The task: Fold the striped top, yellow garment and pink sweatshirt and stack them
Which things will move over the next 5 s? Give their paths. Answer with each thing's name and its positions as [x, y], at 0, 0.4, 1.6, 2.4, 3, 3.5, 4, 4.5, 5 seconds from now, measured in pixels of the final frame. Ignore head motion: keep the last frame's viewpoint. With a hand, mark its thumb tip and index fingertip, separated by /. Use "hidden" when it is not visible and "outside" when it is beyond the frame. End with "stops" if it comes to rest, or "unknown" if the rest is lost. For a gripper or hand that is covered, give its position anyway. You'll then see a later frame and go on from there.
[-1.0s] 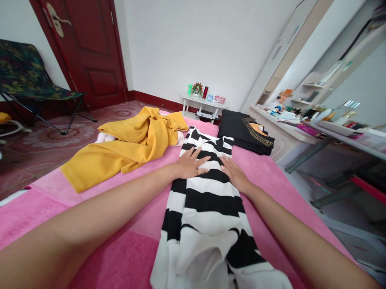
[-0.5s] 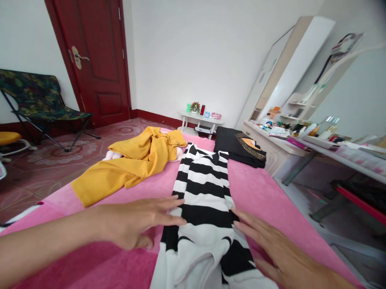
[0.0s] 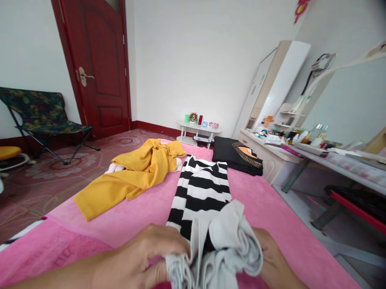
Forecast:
black and white striped top: [202, 209] [207, 167] [203, 179] [206, 178] [207, 205] [205, 201] [207, 198] [206, 202] [206, 201]
left hand: [183, 288]/[208, 269] [190, 135]/[193, 142] unknown
right hand: [236, 251]/[230, 251] [230, 145]/[226, 144] [220, 173]/[224, 170] [231, 199]/[227, 194] [210, 185]/[209, 175] [210, 175]/[210, 179] [223, 173]/[223, 168] [224, 169]/[227, 167] [221, 174]/[225, 170]

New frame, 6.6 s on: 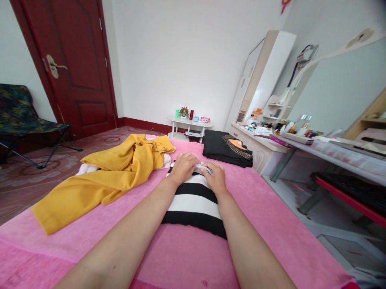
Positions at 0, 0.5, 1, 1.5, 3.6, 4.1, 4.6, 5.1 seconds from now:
black and white striped top: [195, 198] [195, 198] [195, 198] [195, 197] [219, 181] [216, 172] [215, 154] [211, 200]
left hand: [196, 166]/[200, 165] [198, 170]/[201, 162] [195, 164]/[197, 159] [198, 165]/[200, 165] [197, 157]/[200, 140] [196, 149]/[198, 138] [200, 131]/[204, 121] [168, 215]/[183, 218]
right hand: [201, 169]/[201, 168] [204, 167]/[201, 167] [206, 164]/[206, 162] [201, 170]/[197, 164] [247, 135]/[244, 126] unknown

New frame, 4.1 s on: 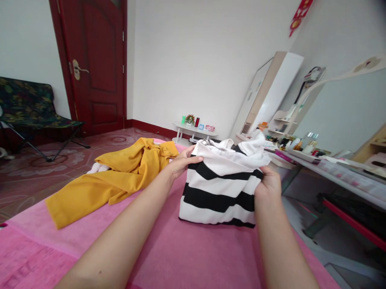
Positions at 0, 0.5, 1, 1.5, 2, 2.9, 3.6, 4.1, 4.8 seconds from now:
black and white striped top: [222, 183] [222, 164] [214, 210] [210, 207] [208, 207] [206, 208] [208, 210] [210, 211] [212, 208]
left hand: [205, 159]/[206, 147] [208, 141]/[213, 132] [172, 221]/[187, 226] [196, 209]/[203, 194] [182, 184]/[187, 184] [192, 184]/[189, 174] [189, 185]/[190, 184] [215, 204]/[215, 186] [213, 195]/[215, 187]

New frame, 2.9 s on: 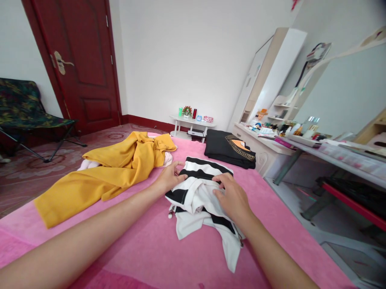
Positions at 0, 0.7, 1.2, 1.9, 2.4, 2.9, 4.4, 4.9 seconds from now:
black and white striped top: [204, 199] [205, 200] [208, 201] [209, 198] [206, 196] [206, 196] [222, 191] [244, 163]
left hand: [188, 176]/[185, 167] [184, 178]/[185, 176] [212, 194]/[212, 177] [209, 186]/[211, 178] [202, 171]/[205, 165] [201, 163]/[200, 160] [255, 236]/[254, 230] [191, 174]/[194, 171]
right hand: [216, 190]/[212, 184] [229, 198]/[227, 200] [223, 200]/[222, 199] [220, 189]/[226, 199] [222, 173]/[221, 167] [211, 168]/[214, 164] [218, 181]/[216, 173] [243, 155]/[243, 151]

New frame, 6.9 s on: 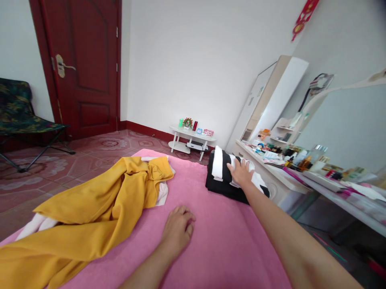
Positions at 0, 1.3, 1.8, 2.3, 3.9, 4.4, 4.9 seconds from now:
yellow garment: [103, 210] [89, 217] [141, 235] [196, 287] [221, 247] [207, 267] outside
left hand: [191, 225]/[196, 223] [137, 187]/[135, 183] [229, 254]/[232, 245] [218, 274]/[222, 250] [58, 144]/[80, 138] [134, 169]/[135, 167] [127, 182]/[126, 172]
right hand: [229, 165]/[235, 161] [195, 238]/[194, 223] [216, 225]/[206, 219] [261, 219]/[263, 214] unknown

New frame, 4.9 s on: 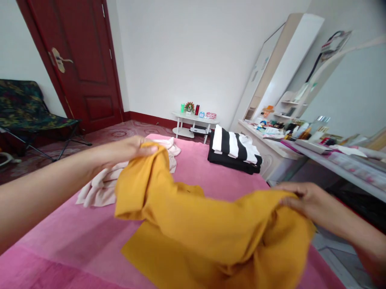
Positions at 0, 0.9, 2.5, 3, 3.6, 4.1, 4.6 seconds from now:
yellow garment: [214, 229] [209, 202] hidden hidden [213, 213] [216, 218] [209, 217]
left hand: [148, 143]/[145, 139] [162, 210]/[162, 212] unknown
right hand: [288, 194]/[297, 192] [280, 233]/[280, 233] unknown

